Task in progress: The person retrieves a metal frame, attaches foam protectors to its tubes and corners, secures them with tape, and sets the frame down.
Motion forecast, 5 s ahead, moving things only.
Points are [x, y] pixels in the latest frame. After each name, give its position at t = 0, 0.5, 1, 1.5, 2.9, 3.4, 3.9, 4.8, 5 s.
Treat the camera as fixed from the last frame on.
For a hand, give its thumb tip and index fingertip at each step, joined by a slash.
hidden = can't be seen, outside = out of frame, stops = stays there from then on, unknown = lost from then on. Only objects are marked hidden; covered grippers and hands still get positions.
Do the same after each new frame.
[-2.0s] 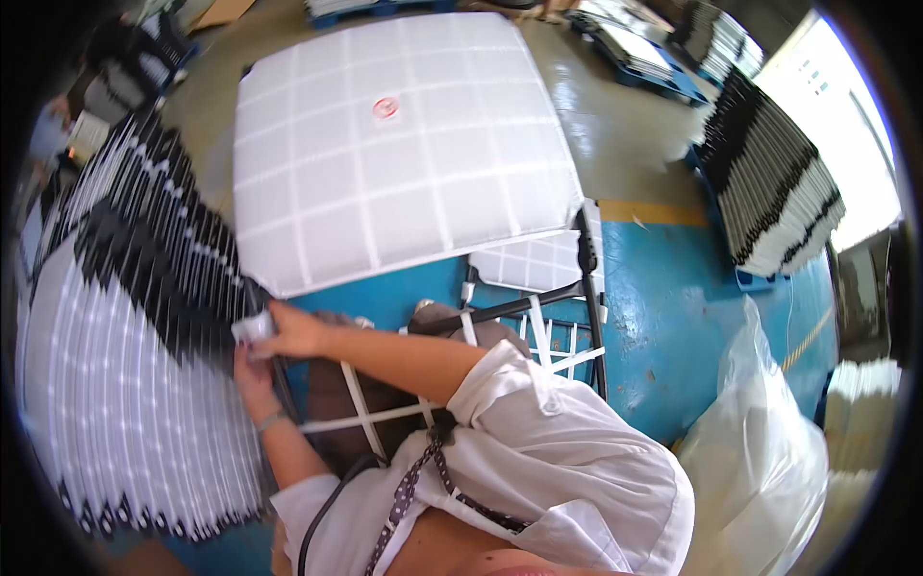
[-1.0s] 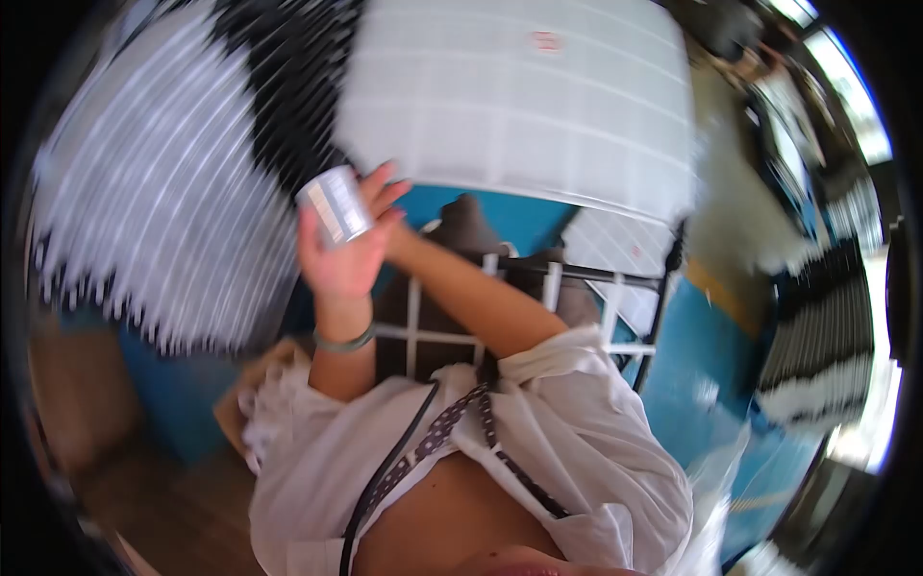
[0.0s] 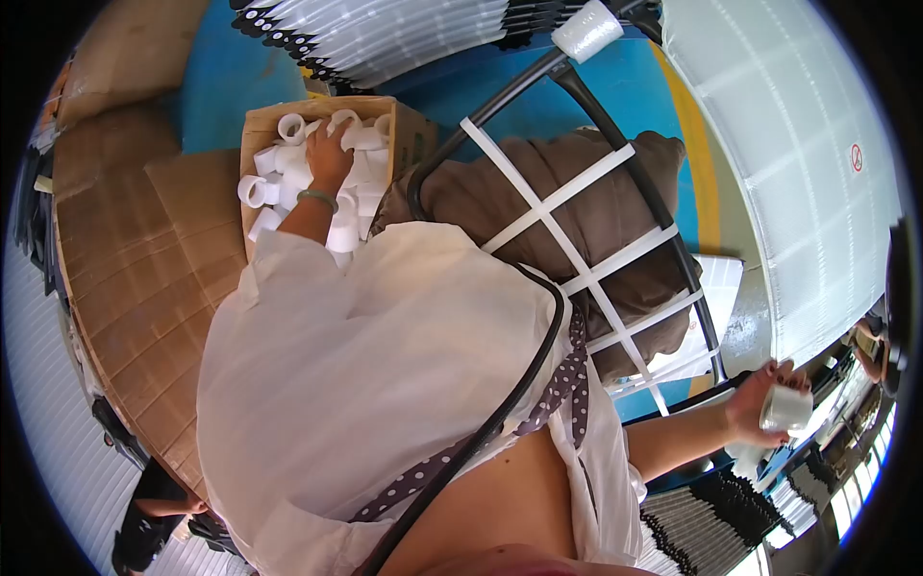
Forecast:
black metal frame with white fabric panel and straps: [750, 202] [752, 203] [729, 224] [740, 232] [770, 295] [777, 304] [774, 292] [769, 272] [769, 272]
roll of clear tape: [786, 409] [727, 420] [712, 390] [706, 375] hidden hidden hidden [743, 426] [748, 421]
white foam protector sleeve: hidden [325, 106] [745, 299] [715, 337] [759, 403] [754, 409] [754, 401] stops
left hand: [349, 146]/[349, 125] [306, 116]/[299, 105] [760, 317]/[754, 287] [713, 332]/[713, 315] [749, 391]/[755, 397] [762, 386]/[759, 398] [773, 415]/[780, 423] [746, 413]/[760, 402] [748, 412]/[759, 401]
right hand: [780, 448]/[804, 388] [735, 420]/[738, 411] [712, 372]/[723, 379] [708, 360]/[712, 360] [762, 406]/[760, 402] [748, 420]/[750, 422] [744, 397]/[742, 403] [742, 437]/[760, 432] [744, 445]/[773, 428]

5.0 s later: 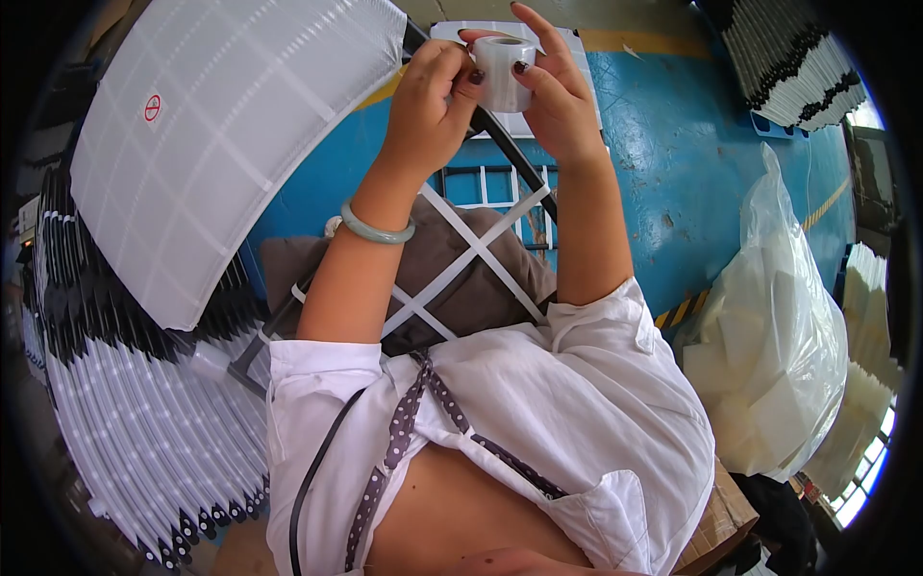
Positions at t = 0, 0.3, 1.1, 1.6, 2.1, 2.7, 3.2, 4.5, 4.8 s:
roll of clear tape: [503, 73] [497, 73] [482, 57] [489, 61] [478, 54] [419, 92] [417, 101] [503, 79] [523, 67]
left hand: [490, 78]/[470, 59] [453, 72]/[455, 73] [447, 77]/[444, 86] [430, 95]/[430, 102] [427, 92]/[425, 104] [432, 86]/[426, 88] [439, 94]/[428, 84] [459, 103]/[468, 87] [447, 117]/[437, 91]
right hand: [537, 78]/[509, 7] [479, 78]/[516, 30] [481, 53]/[488, 20] [501, 45]/[496, 23] [461, 56]/[477, 27] [431, 81]/[422, 104] [431, 78]/[436, 45] [534, 74]/[522, 44] [507, 67]/[525, 35]

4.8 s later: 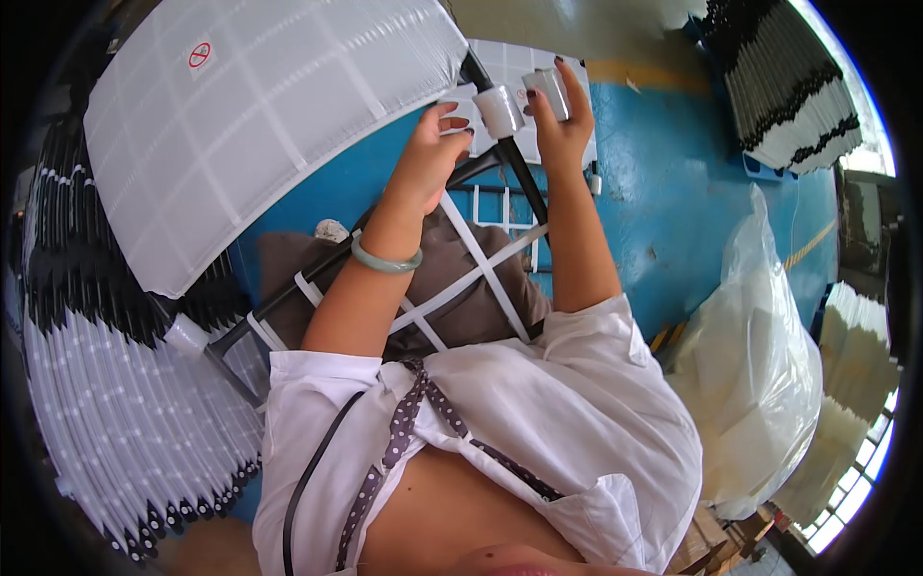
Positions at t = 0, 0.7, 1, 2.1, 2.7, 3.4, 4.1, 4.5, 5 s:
black metal frame with white fabric panel and straps: [320, 144] [320, 144] [256, 201] [252, 198] [244, 238] [506, 119] [526, 133] [513, 158] [519, 155]
roll of clear tape: [547, 95] [459, 111] [456, 120] [330, 263] [296, 451] [355, 193] [436, 180] [428, 195] [455, 189]
white foam protector sleeve: [498, 112] [498, 112] [498, 112] [530, 93] [597, 185] stops
left hand: [468, 133]/[460, 106] [458, 119]/[453, 103] [475, 125]/[459, 100] [331, 272]/[345, 209] [289, 458]/[289, 439] [355, 171]/[359, 173] [445, 158]/[440, 170] [435, 173]/[429, 187] [469, 173]/[458, 181]
right hand: [532, 93]/[553, 65] [472, 111]/[456, 129] [464, 81]/[446, 97] [498, 122]/[517, 97] [549, 241]/[549, 248] [638, 221]/[633, 223] [669, 225]/[668, 226] [638, 232]/[638, 231] [628, 243]/[629, 240]

